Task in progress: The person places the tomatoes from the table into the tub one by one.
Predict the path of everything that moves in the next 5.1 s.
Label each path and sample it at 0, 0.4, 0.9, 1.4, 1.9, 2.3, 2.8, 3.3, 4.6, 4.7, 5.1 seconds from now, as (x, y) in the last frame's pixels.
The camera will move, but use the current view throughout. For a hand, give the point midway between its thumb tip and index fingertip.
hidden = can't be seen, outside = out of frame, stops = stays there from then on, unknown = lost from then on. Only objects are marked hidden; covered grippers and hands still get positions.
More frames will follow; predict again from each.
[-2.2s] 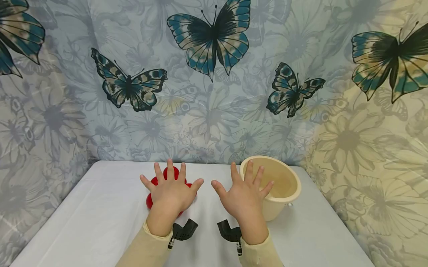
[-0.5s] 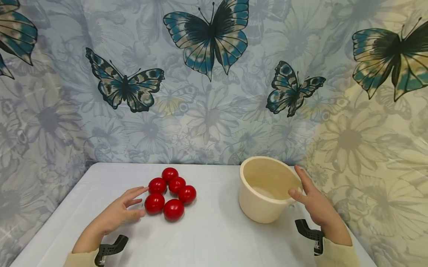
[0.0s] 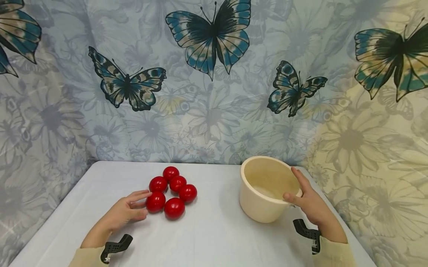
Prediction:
red tomato: (156, 202) (156, 202) (156, 201) (156, 202) (155, 203) (150, 200) (158, 188) (189, 172) (237, 168) (240, 169) (251, 171)
left hand: (155, 203) (160, 203) (162, 201) (165, 203) (162, 202) (156, 199) (164, 185) (195, 171) (245, 165) (248, 166) (260, 168)
right hand: (295, 180) (291, 182) (289, 182) (288, 183) (288, 183) (290, 183) (290, 184) (289, 183) stops

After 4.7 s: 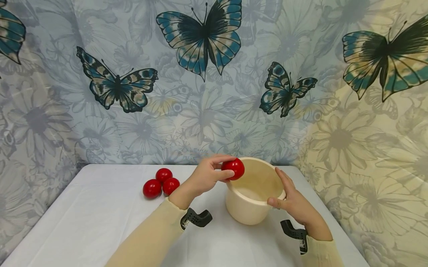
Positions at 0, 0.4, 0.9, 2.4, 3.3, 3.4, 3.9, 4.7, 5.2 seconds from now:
red tomato: (233, 169) (243, 171) (246, 170) (257, 199) stops
left hand: (241, 166) (252, 169) (254, 168) (228, 184) (158, 197) (158, 198) (158, 209) (170, 209) (175, 210)

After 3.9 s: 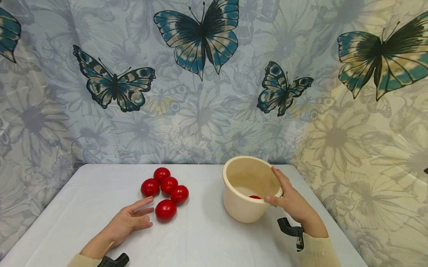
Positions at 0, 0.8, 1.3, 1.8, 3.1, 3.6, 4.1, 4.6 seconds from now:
red tomato: (165, 211) (165, 211) (168, 211) (167, 212) (165, 214) (165, 209) (175, 199) (189, 188)
left hand: (156, 208) (168, 207) (173, 209) (173, 209) (170, 212) (169, 204) (178, 193) (193, 182)

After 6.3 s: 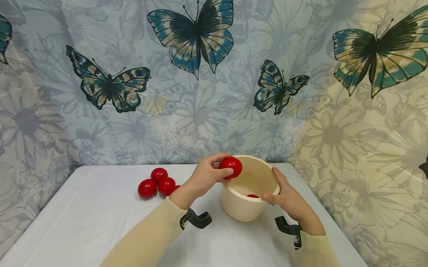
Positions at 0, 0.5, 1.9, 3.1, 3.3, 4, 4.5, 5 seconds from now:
red tomato: (230, 168) (232, 169) (235, 188) stops
left hand: (238, 163) (241, 164) (242, 168) (197, 176) (178, 174) (145, 176) (145, 186) (151, 185)

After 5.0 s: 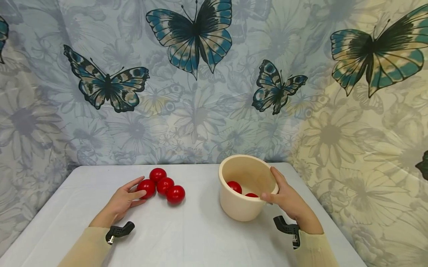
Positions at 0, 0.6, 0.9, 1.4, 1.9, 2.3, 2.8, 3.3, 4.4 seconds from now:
red tomato: (146, 189) (145, 189) (144, 189) (140, 185) (139, 181) (145, 177) (162, 170) (186, 167) (224, 162)
left hand: (149, 185) (151, 185) (150, 184) (142, 180) (141, 176) (148, 171) (164, 164) (191, 162) (232, 158)

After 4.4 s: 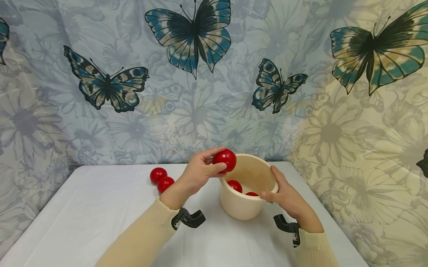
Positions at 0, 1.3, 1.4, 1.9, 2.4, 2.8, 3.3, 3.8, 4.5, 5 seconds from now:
red tomato: (224, 161) (247, 192) hidden hidden hidden hidden hidden hidden hidden hidden
red tomato: (175, 193) (175, 193) (175, 193) (175, 193) (175, 193) (175, 193) (175, 193) (175, 193) (181, 193) (189, 197)
red tomato: (165, 185) (165, 185) (165, 185) (165, 185) (165, 185) (165, 185) (165, 185) (165, 185) (168, 182) (178, 185)
left hand: (232, 157) (240, 157) (240, 158) (241, 162) (227, 171) (200, 181) (175, 189) (179, 191) (189, 191) (196, 196)

